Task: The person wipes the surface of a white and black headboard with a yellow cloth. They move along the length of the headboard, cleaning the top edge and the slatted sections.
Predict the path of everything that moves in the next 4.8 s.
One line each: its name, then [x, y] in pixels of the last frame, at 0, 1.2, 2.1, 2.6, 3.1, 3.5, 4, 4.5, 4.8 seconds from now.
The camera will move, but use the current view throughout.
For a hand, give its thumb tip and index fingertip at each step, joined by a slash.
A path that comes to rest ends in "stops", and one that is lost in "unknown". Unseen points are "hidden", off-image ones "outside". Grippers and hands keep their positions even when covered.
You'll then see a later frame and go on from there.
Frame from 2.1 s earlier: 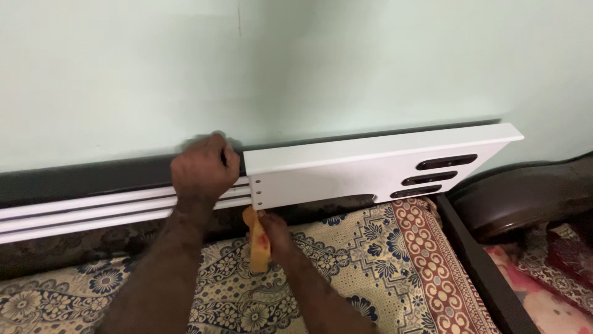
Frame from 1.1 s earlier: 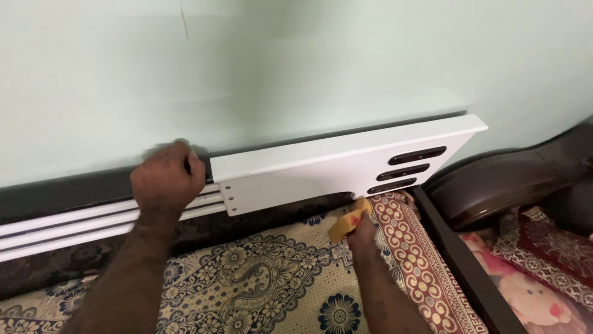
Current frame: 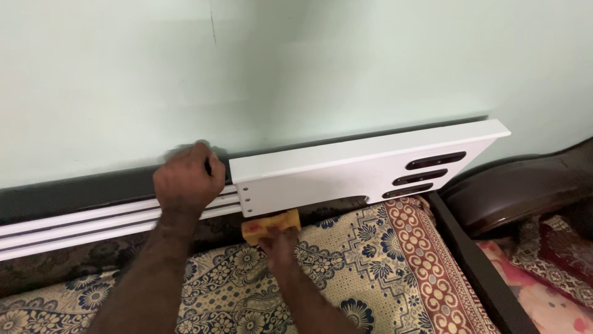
yellow sponge cloth: [271, 225] [347, 207] [363, 151] [359, 153] [356, 148] [272, 158] [294, 159] [375, 140] [367, 144]
left hand: [212, 154]/[205, 158] [212, 154]/[206, 157] [208, 154]/[200, 154] [200, 157]/[194, 157] [237, 181]/[234, 156] [240, 178]/[238, 150] [243, 184]/[239, 155] stops
right hand: [272, 229]/[281, 220] [363, 205]/[358, 200] [350, 174]/[347, 134] [361, 166]/[342, 142] [360, 165]/[335, 138] [269, 178]/[247, 153] [320, 173]/[287, 153] [393, 153]/[381, 135] [380, 157]/[370, 138]

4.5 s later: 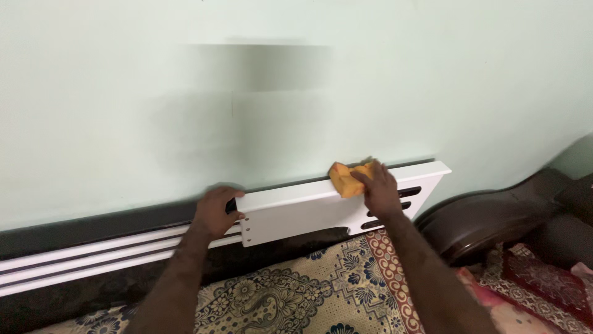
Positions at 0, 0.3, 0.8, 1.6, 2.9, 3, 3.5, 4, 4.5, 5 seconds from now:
yellow sponge cloth: [351, 177] [345, 180] [250, 209] [364, 200] [396, 175] [387, 179] [318, 205] [364, 191] [367, 188] [329, 194]
left hand: [243, 216]/[240, 194] [244, 218]/[238, 193] [237, 208]/[240, 194] [283, 200]/[274, 190] [275, 188]/[270, 189] [275, 189]/[270, 190] [280, 184]/[272, 189] stops
right hand: [366, 187]/[355, 173] [356, 191]/[347, 175] [268, 218]/[254, 197] [370, 195]/[373, 177] [409, 183]/[405, 171] [395, 185]/[396, 173] [319, 210]/[318, 194] [365, 186]/[365, 167] [351, 191]/[368, 174] [324, 211]/[304, 184]

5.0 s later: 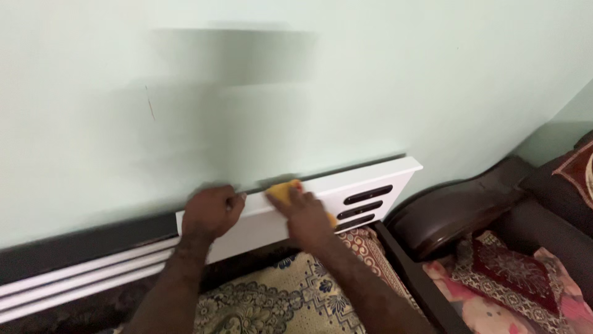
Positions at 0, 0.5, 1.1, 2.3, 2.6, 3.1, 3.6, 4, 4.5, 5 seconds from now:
yellow sponge cloth: [296, 202] [377, 184] [427, 176] [297, 221] [275, 235] [324, 212] [311, 200] [343, 192] [293, 204] [351, 189]
left hand: [243, 197]/[232, 205] [244, 200]/[230, 205] [255, 215]/[229, 206] [259, 219]/[231, 207] [260, 218]/[231, 206] [260, 218]/[230, 206] [259, 217]/[234, 201] [256, 218]/[240, 195] [255, 216]/[239, 194] [257, 217]/[234, 200]
right hand: [292, 221]/[267, 192] [371, 195]/[354, 178] [420, 177]/[408, 160] [294, 222]/[315, 198] [272, 240]/[276, 208] [324, 224]/[328, 191] [297, 205]/[300, 185] [337, 193]/[330, 179] [286, 212]/[279, 196] [345, 189]/[340, 179]

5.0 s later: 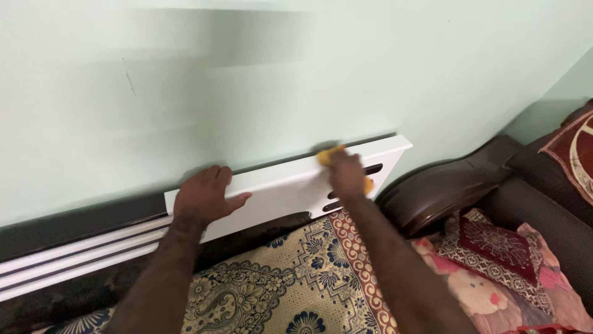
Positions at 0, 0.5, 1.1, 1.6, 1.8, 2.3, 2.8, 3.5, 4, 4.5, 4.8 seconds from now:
yellow sponge cloth: [342, 168] [303, 172] [370, 159] [313, 176] [338, 168] [361, 161] [417, 151] [404, 174] [407, 159] [411, 169] [412, 178]
left hand: [248, 196]/[225, 180] [248, 196]/[225, 181] [296, 184]/[283, 170] [295, 184]/[283, 170] [296, 186]/[279, 175] [297, 185]/[281, 170] stops
right hand: [336, 167]/[331, 157] [294, 176]/[290, 163] [354, 162]/[356, 147] [303, 179]/[294, 168] [328, 180]/[316, 163] [347, 162]/[345, 155] [408, 149]/[400, 138] [406, 154]/[404, 149] [414, 142]/[407, 138] [423, 154]/[414, 151] [424, 163]/[420, 160]

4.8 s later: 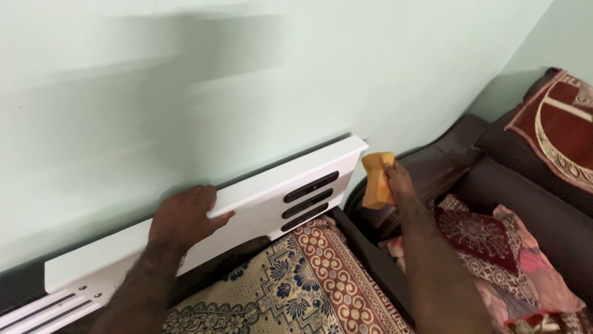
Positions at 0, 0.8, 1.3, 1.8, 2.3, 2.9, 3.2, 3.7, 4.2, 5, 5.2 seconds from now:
yellow sponge cloth: [376, 180] [324, 196] [288, 221] [346, 198] [302, 236] [267, 271] [323, 229] [267, 252] [271, 236] [334, 172] [282, 206]
right hand: [387, 162]/[383, 159] [336, 185]/[333, 180] [297, 210]/[300, 203] [354, 188]/[352, 185] [305, 222]/[306, 220] [266, 261]/[262, 258] [328, 213]/[324, 213] [275, 241]/[272, 241] [279, 224]/[274, 224] [348, 165]/[341, 157] [306, 197]/[302, 194]

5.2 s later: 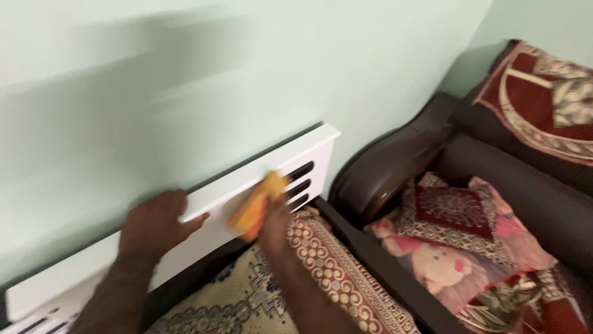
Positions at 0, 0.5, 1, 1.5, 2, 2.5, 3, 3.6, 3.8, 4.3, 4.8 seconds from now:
yellow sponge cloth: [258, 204] [295, 183] [333, 158] [319, 186] [315, 217] [331, 210] [335, 213] [391, 263] [425, 293] [470, 333] outside
left hand: [205, 218]/[180, 209] [204, 220]/[177, 212] [202, 217]/[178, 206] [203, 217]/[179, 207] [203, 216]/[180, 205] [204, 217]/[180, 208] [205, 216]/[180, 207] [201, 219]/[173, 210] [200, 217]/[172, 209] [201, 220]/[170, 213] [195, 221]/[166, 216]
right hand: [280, 192]/[277, 189] [304, 188]/[293, 177] [338, 146]/[340, 144] [320, 185]/[321, 175] [317, 214]/[314, 206] [319, 214]/[318, 199] [324, 216]/[323, 199] [382, 271]/[377, 250] [413, 296]/[409, 275] outside outside

